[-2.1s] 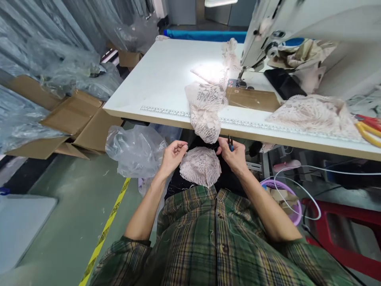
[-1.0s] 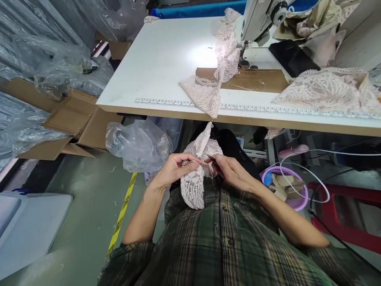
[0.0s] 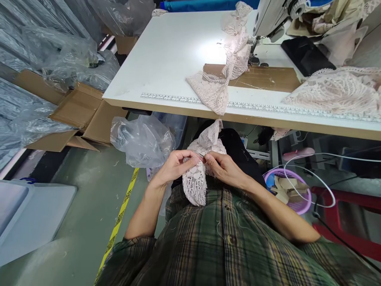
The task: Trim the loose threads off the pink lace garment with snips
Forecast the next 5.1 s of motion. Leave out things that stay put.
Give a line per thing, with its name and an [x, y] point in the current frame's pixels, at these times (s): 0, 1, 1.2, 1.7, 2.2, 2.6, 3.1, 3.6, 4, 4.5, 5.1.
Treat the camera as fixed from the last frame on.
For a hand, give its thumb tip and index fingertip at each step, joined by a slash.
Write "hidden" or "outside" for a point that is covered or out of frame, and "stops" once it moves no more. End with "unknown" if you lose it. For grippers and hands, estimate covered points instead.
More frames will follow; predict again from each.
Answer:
blue thread snips: hidden [224, 161] [224, 183] [208, 153] [204, 155] [214, 161] [235, 150] [224, 169] [233, 147] [218, 130] [221, 185]
pink lace piece: [195, 184] [191, 143] hidden hidden hidden hidden [175, 152] [194, 184] [206, 156] [204, 157] hidden
pink lace piece: [210, 137] [213, 152] [207, 177] [201, 177] [197, 177] [198, 174] [206, 155] [203, 152] hidden hidden hidden
pink lace piece: [210, 91] [210, 91] [203, 120] [207, 126] [207, 126] [207, 126] [207, 126] [207, 126] [207, 126] [207, 127] [198, 186]
pink lace piece: hidden [231, 84] [231, 84] [231, 84] [231, 84] [231, 84] [231, 84] [231, 84] [231, 84] [231, 84] [218, 122]
left hand: [202, 160]/[201, 165] [204, 144]/[206, 136] [210, 160]/[215, 161] [206, 158]/[207, 159] [205, 159]/[198, 166] [205, 159]/[203, 161] [187, 137]/[188, 138] [196, 193]/[196, 187] [192, 152]/[191, 147] [191, 129]/[191, 130] [205, 170]/[203, 171]
right hand: [204, 158]/[205, 167] [209, 163]/[220, 170] [206, 190]/[215, 193] [209, 150]/[213, 164] [204, 154]/[210, 164] [202, 167]/[210, 169] [221, 153]/[222, 146] [213, 171]/[215, 176] [225, 146]/[227, 144] [201, 130]/[207, 130] [206, 192]/[219, 199]

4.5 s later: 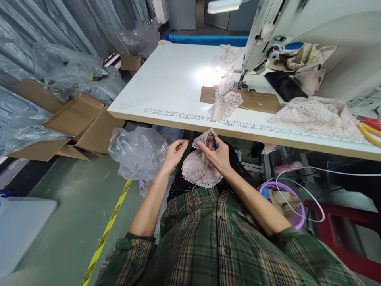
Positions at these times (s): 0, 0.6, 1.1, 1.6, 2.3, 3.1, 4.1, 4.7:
blue thread snips: [215, 144] [218, 197] [203, 165] [206, 168] [211, 172] [208, 164] [225, 186] [223, 166]
pink lace piece: [205, 141] [197, 196] [196, 192] [195, 190] [184, 151] hidden [187, 187] [179, 175]
pink lace piece: [226, 104] [216, 137] [213, 135] [213, 135] [198, 166] [205, 176] [209, 187] [202, 168]
left hand: [190, 142]/[190, 143] [204, 181]/[201, 182] [203, 171]/[203, 173] [202, 171]/[199, 176] [195, 151]/[196, 145] [206, 164]/[205, 166] [198, 202]/[188, 201] [185, 171]/[188, 161]
right hand: [199, 143]/[205, 143] [204, 203]/[217, 210] [203, 161]/[202, 173] [202, 165]/[207, 176] [201, 173]/[203, 175] [208, 159]/[207, 170] [212, 190]/[216, 194] [209, 171]/[209, 160]

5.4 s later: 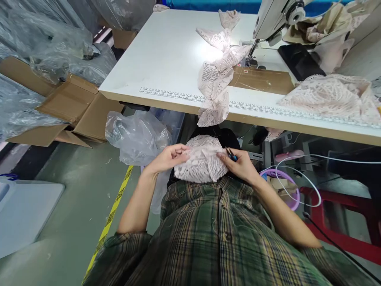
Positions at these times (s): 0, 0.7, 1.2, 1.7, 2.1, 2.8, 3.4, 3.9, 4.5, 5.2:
blue thread snips: [232, 156] [240, 140] [219, 138] [217, 133] [216, 165] [206, 156] [216, 149] [224, 143] [220, 136] [211, 152]
pink lace piece: [201, 161] [208, 150] [208, 150] hidden hidden hidden hidden hidden hidden hidden
pink lace piece: [214, 110] [214, 110] [214, 110] [213, 118] [199, 163] [199, 168] [198, 167] [190, 130] hidden hidden
pink lace piece: [215, 79] [215, 79] [215, 79] [215, 79] [207, 117] [204, 113] [204, 113] [204, 113] [202, 124] [202, 167]
pink lace piece: hidden hidden hidden hidden [227, 89] [227, 89] [227, 89] [227, 89] [227, 89] [210, 125]
left hand: [191, 159]/[193, 155] [217, 167]/[222, 151] [204, 141]/[203, 133] [206, 144]/[204, 149] [198, 159]/[198, 155] [200, 159]/[199, 157] [199, 158]/[197, 162] [201, 130]/[196, 122] [207, 149]/[206, 153] [204, 154]/[201, 156]
right hand: [218, 156]/[225, 166] [232, 135]/[227, 133] [209, 137]/[204, 131] [203, 130]/[206, 134] [202, 169]/[202, 170] [208, 151]/[203, 163] [199, 153]/[203, 165] [216, 143]/[215, 149] [210, 134]/[211, 136] [214, 151]/[210, 166]

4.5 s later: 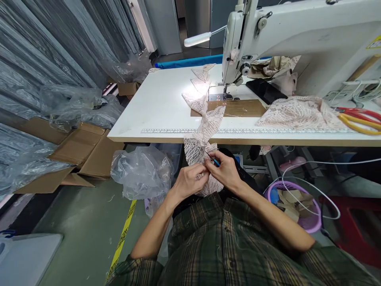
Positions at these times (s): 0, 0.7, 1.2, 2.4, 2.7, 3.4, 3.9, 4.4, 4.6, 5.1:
blue thread snips: [214, 160] [209, 177] [202, 176] [210, 188] [222, 195] [227, 161] [215, 147] [217, 196] [220, 192] [200, 177]
pink lace piece: hidden hidden hidden hidden [197, 205] [202, 179] [202, 179] hidden hidden hidden
pink lace piece: [198, 152] [203, 193] [200, 192] [195, 201] [200, 176] hidden hidden hidden hidden hidden
pink lace piece: [211, 122] [204, 152] [200, 150] [200, 150] [200, 150] [200, 149] [200, 155] [202, 203] [202, 200] [196, 196]
pink lace piece: [197, 102] [197, 102] [197, 102] [197, 102] [197, 102] [197, 102] [197, 102] [193, 152] [195, 159] [195, 159]
left hand: [205, 174]/[206, 177] [202, 180]/[201, 182] [201, 179]/[201, 182] [199, 190]/[200, 183] [196, 221]/[201, 189] [198, 154]/[195, 147] [199, 168]/[202, 168] [196, 180]/[209, 180] [205, 184]/[202, 184] [199, 182]/[199, 180]
right hand: [206, 159]/[207, 161] [211, 176]/[211, 191] [203, 173]/[203, 184] [200, 205]/[195, 188] [212, 203]/[221, 209] [220, 160]/[215, 159] [199, 152]/[207, 146] [203, 200]/[207, 208] [207, 194]/[212, 199] [197, 175]/[207, 185]

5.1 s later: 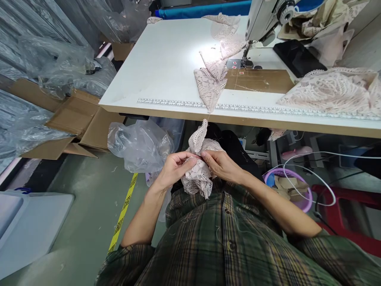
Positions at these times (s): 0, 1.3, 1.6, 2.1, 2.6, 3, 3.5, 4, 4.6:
blue thread snips: [202, 157] [220, 133] [220, 135] [224, 179] [209, 146] [207, 152] [218, 166] [235, 151] [226, 171]
pink lace piece: [198, 179] [184, 167] [184, 168] hidden hidden hidden hidden [181, 152] [197, 191]
pink lace piece: [198, 138] [203, 137] [201, 137] [200, 181] [204, 161] [203, 162] [203, 171] [204, 159] [204, 155]
pink lace piece: [210, 88] [210, 88] [210, 88] [208, 112] [208, 109] stops
left hand: [200, 163]/[200, 160] [192, 152]/[192, 155] [193, 151]/[192, 153] [207, 157]/[215, 153] [206, 155]/[208, 154] [205, 153]/[202, 159] [206, 170]/[202, 171] [187, 154]/[190, 147] [189, 192]/[195, 181]
right hand: [199, 155]/[208, 167] [211, 132]/[213, 131] [207, 134]/[210, 135] [208, 183]/[211, 185] [209, 144]/[207, 157] [208, 149]/[206, 159] [206, 170]/[211, 174] [222, 152]/[222, 147] [214, 176]/[223, 182]

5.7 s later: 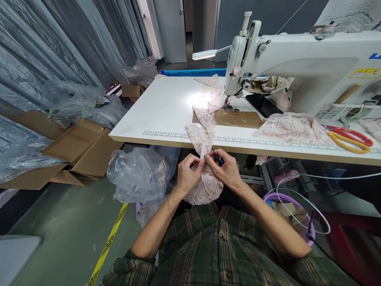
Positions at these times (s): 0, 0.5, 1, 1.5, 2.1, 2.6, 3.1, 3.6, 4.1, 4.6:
blue thread snips: [218, 160] [213, 207] [208, 188] [201, 186] [222, 160] [218, 189] [216, 177] [207, 173] [213, 187] [227, 177]
pink lace piece: [201, 141] [197, 207] [197, 204] [192, 202] [190, 202] [183, 172] hidden hidden hidden [168, 175]
pink lace piece: [205, 119] [200, 157] [199, 167] [199, 167] [202, 159] [200, 183] [206, 189] [203, 188] [199, 192] [201, 184]
pink lace piece: [216, 102] [222, 130] [224, 147] stops
left hand: [204, 161]/[201, 167] [195, 185]/[206, 184] [201, 192]/[202, 190] [198, 188]/[200, 189] [199, 184]/[198, 188] [195, 172]/[196, 163] [208, 178]/[206, 180] [204, 175]/[206, 178] [204, 186]/[204, 185] [178, 173]/[179, 166]
right hand: [206, 158]/[208, 160] [203, 212]/[199, 213] [209, 184]/[210, 200] [202, 184]/[205, 195] [211, 160]/[213, 156] [207, 191]/[214, 193] [218, 178]/[216, 188] [207, 169]/[208, 181] [204, 193]/[209, 195] [217, 176]/[218, 172]

